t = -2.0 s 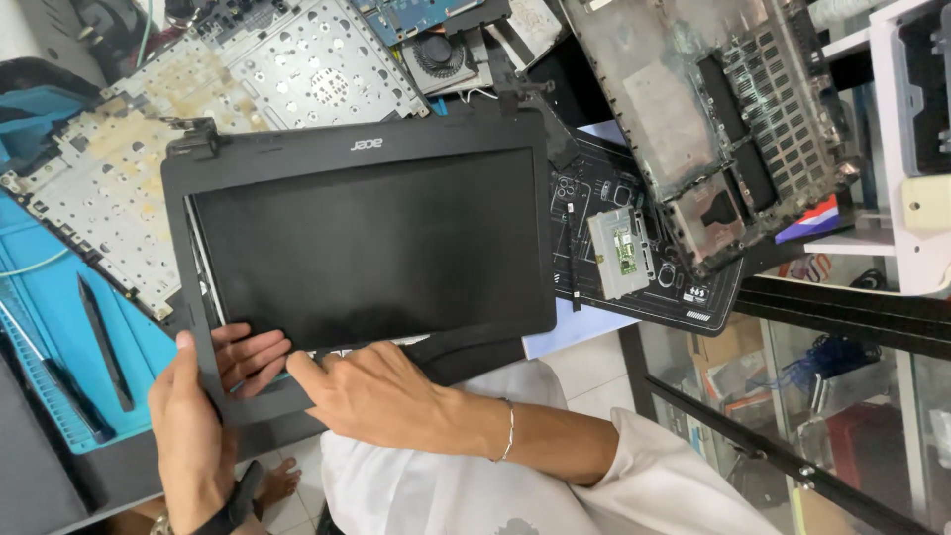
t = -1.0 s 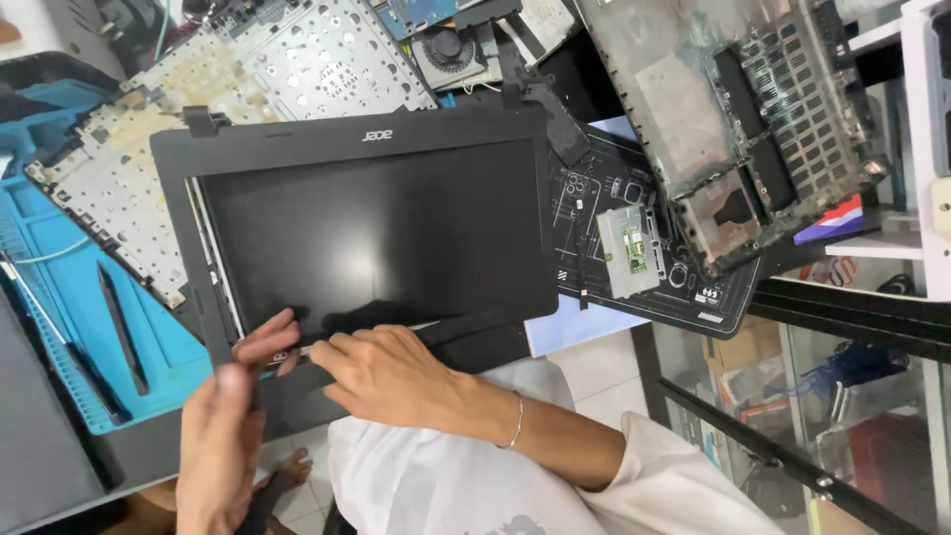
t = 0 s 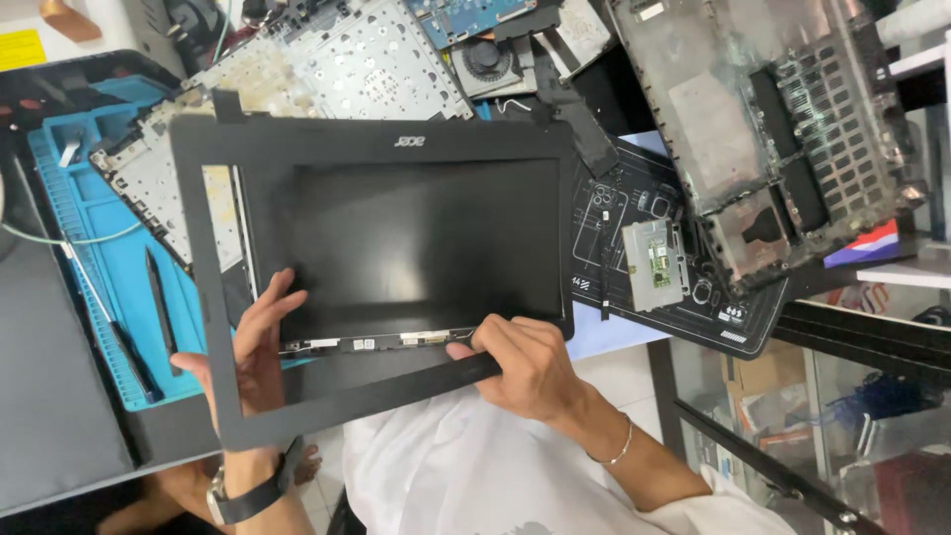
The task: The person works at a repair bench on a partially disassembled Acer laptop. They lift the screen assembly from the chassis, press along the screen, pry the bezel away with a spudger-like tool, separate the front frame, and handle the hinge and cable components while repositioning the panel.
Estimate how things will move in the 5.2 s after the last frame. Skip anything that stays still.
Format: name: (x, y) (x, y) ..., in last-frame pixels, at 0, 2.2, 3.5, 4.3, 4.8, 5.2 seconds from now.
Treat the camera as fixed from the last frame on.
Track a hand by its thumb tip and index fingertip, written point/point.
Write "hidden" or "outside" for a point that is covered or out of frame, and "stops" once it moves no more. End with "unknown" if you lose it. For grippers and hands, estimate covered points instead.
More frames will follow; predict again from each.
black Acer screen bezel: (380, 265) hidden (672, 60) (676, 68) stops
laptop LCD screen assembly with hinges: (406, 242) (384, 177) (359, 155) (374, 172) stops
left hand: (174, 362)/(292, 298) (244, 118)/(218, 95) (270, 110)/(265, 104) (324, 85)/(321, 83) (222, 27)/(221, 45) (199, 36)/(200, 46)
right hand: (454, 345)/(490, 357) (806, 227)/(800, 242) (624, 176)/(662, 168) (630, 173)/(659, 164) (622, 169)/(648, 152) (624, 211)/(653, 197)

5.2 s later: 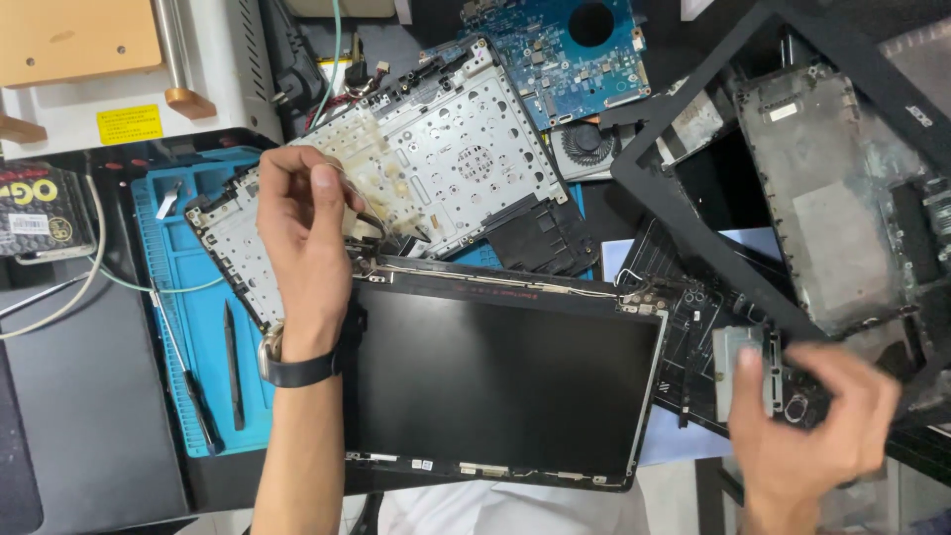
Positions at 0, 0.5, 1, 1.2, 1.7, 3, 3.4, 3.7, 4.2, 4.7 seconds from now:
laptop LCD screen assembly with hinges: (496, 374) (499, 373) (495, 390) (492, 400) (495, 446) (483, 416) (478, 412) (494, 409) (509, 370) (497, 374)
small cable with black tape and connector: hidden hidden hidden hidden hidden hidden (632, 108) (625, 111) (606, 101) (606, 101)
left hand: (330, 164)/(328, 168) (373, 148)/(365, 152) (379, 140)/(367, 142) (366, 127)/(358, 131) (521, 352)/(516, 326) outside outside (629, 37)/(620, 33) (363, 256)/(331, 219) (364, 323)/(336, 305)
right hand: (745, 371)/(786, 366) (626, 468)/(652, 495) (598, 487)/(590, 467) (609, 496)/(608, 472) (626, 525)/(642, 510) (614, 518)/(613, 489) (613, 516)/(611, 487) (615, 516)/(600, 484) (636, 481)/(621, 454) (641, 462)/(631, 440)

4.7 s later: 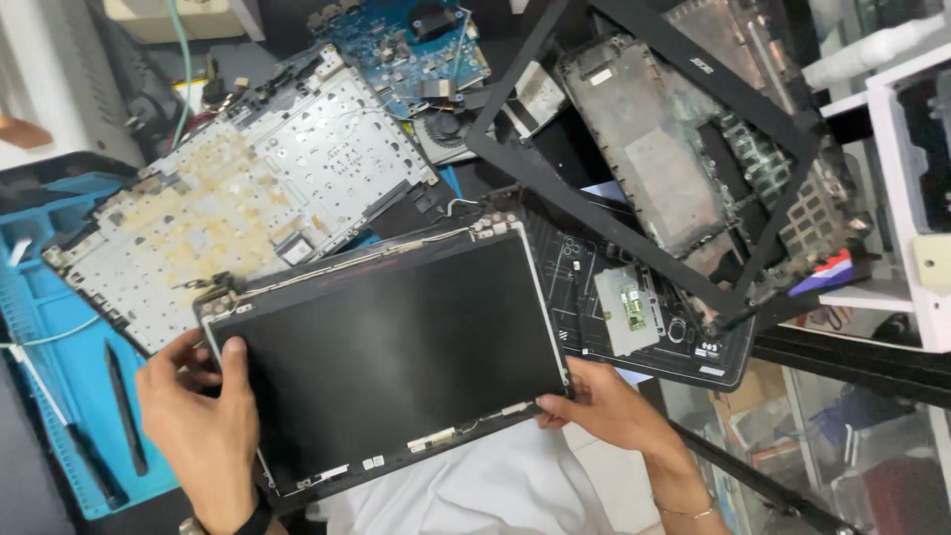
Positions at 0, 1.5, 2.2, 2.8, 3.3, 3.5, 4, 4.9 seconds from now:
black Acer screen bezel: (648, 146) (648, 146) (651, 129) (414, 348) (384, 368) (384, 362) (383, 368) (374, 354)
laptop LCD screen assembly with hinges: (389, 361) (359, 341) (367, 342) (368, 345) (374, 347) (373, 350) (370, 346) (361, 339)
left hand: (236, 345)/(201, 335) (182, 330)/(157, 312) (202, 327)/(177, 311) (140, 402)/(157, 356) (207, 376)/(183, 362) (215, 368)/(183, 358) (212, 362)/(185, 351) (209, 352)/(184, 346)
right hand: (543, 404)/(532, 389) (533, 377)/(554, 382) (610, 232)/(628, 207) (487, 464)/(452, 446) (432, 481)/(422, 453) (429, 476)/(425, 444) (509, 279)/(527, 244) (510, 245)/(521, 213)

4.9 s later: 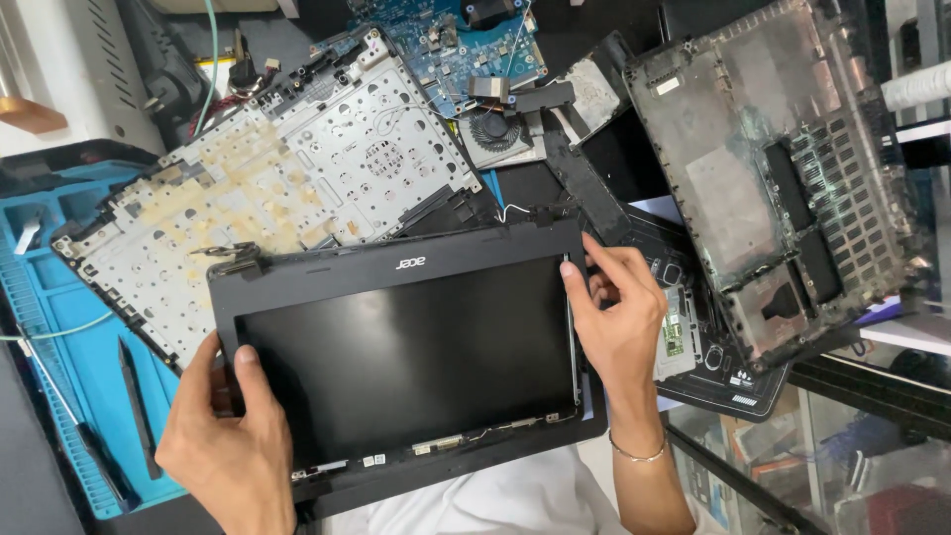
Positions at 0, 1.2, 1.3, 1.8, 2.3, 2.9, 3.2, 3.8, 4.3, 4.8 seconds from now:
black Acer screen bezel: (406, 361) (411, 369) (410, 369) (410, 366) (410, 354) (408, 369) (413, 375) (425, 363) (424, 384) (430, 390)
laptop LCD screen assembly with hinges: (404, 354) (404, 362) (404, 362) (409, 364) (410, 355) (408, 369) (412, 377) (424, 370) (426, 399) (433, 410)
left hand: (243, 352)/(216, 343) (233, 351)/(198, 320) (235, 349)/(205, 319) (240, 343)/(213, 312) (239, 276)/(202, 280) (198, 311)/(181, 305) (149, 328)/(181, 331) (378, 375)/(337, 323) (449, 346)/(405, 353) (466, 355)/(438, 352)
right hand: (568, 266)/(584, 233) (562, 270)/(577, 240) (561, 269)/(576, 239) (560, 258)/(576, 238) (558, 232)/(566, 239) (577, 254)/(574, 249) (617, 254)/(607, 256) (634, 269)/(629, 263) (630, 289)/(630, 267) (645, 292)/(636, 282)

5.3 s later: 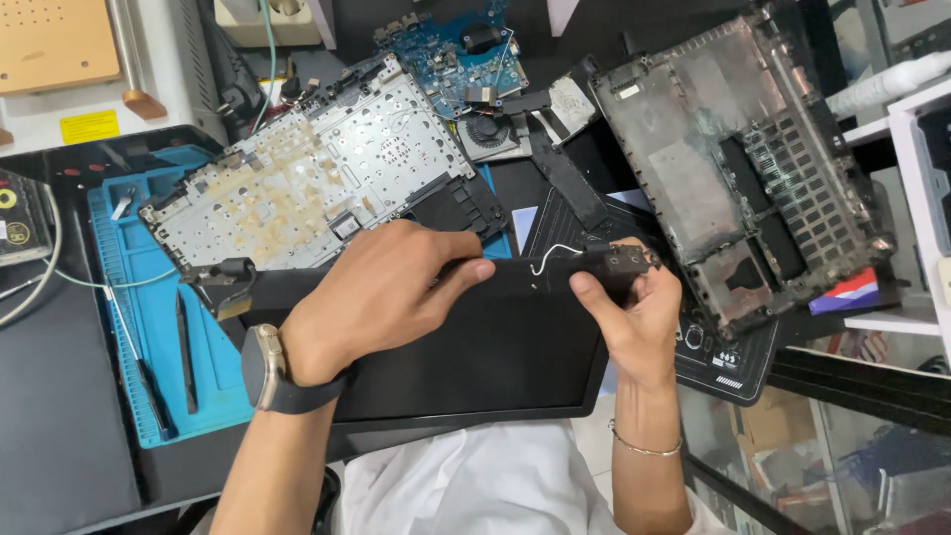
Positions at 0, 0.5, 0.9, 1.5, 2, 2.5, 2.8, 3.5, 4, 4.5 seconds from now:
left hand: (492, 274)/(473, 280) (531, 278)/(519, 275) (558, 277)/(528, 278) (561, 282)/(533, 278) (547, 300)/(528, 269) (535, 281)/(515, 269) (538, 269)/(512, 278) (529, 266)/(511, 271) (485, 271)/(469, 275) (421, 281)/(405, 284)
right hand: (576, 278)/(595, 267) (568, 277)/(591, 277) (567, 280)/(589, 279) (567, 283)/(585, 281) (569, 277)/(590, 275) (595, 271)/(592, 273) (590, 269)/(595, 284) (569, 281)/(581, 267) (569, 282)/(579, 271) (577, 283)/(589, 272)

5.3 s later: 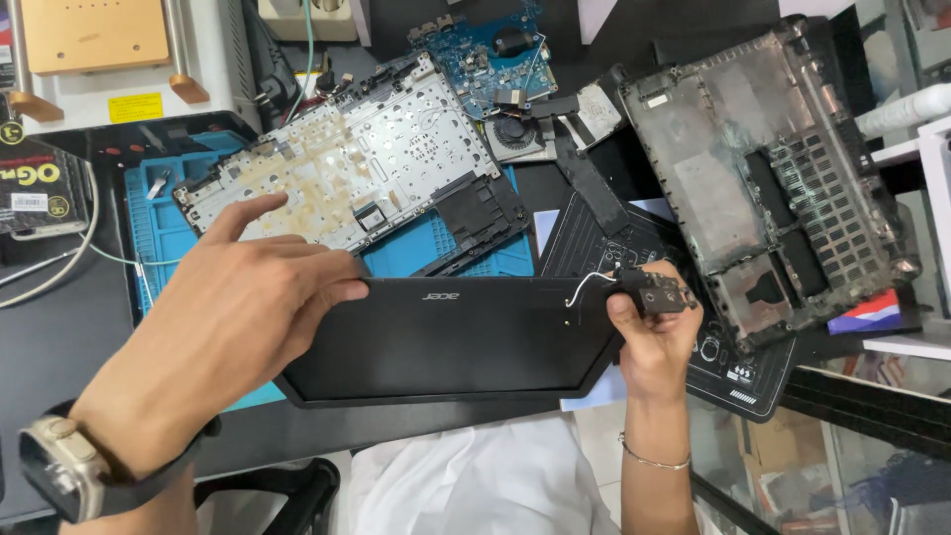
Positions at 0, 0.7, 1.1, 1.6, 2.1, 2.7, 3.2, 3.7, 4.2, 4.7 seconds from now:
black Acer screen bezel: (443, 342) (447, 342) (446, 340) (445, 343) (450, 332) (449, 337) (445, 331) (443, 335) (447, 327) (466, 295)
laptop LCD screen assembly with hinges: (443, 346) (447, 346) (447, 345) (445, 346) (451, 335) (449, 340) (445, 334) (443, 338) (447, 330) (466, 299)
left hand: (340, 298)/(345, 284) (285, 303)/(288, 284) (295, 283)/(271, 241) (247, 268)/(256, 258) (242, 262)/(259, 279) (374, 261)/(252, 236) (513, 265)/(334, 236) (272, 296)/(175, 302) (251, 274)/(270, 289) (280, 311)/(297, 324)
right hand: (612, 296)/(627, 285) (620, 292)/(640, 285) (623, 291)/(639, 283) (621, 287)/(638, 275) (618, 280)/(636, 271) (610, 276)/(625, 259) (603, 271)/(616, 256) (610, 275)/(623, 272) (625, 272)/(620, 266) (646, 265)/(629, 245)

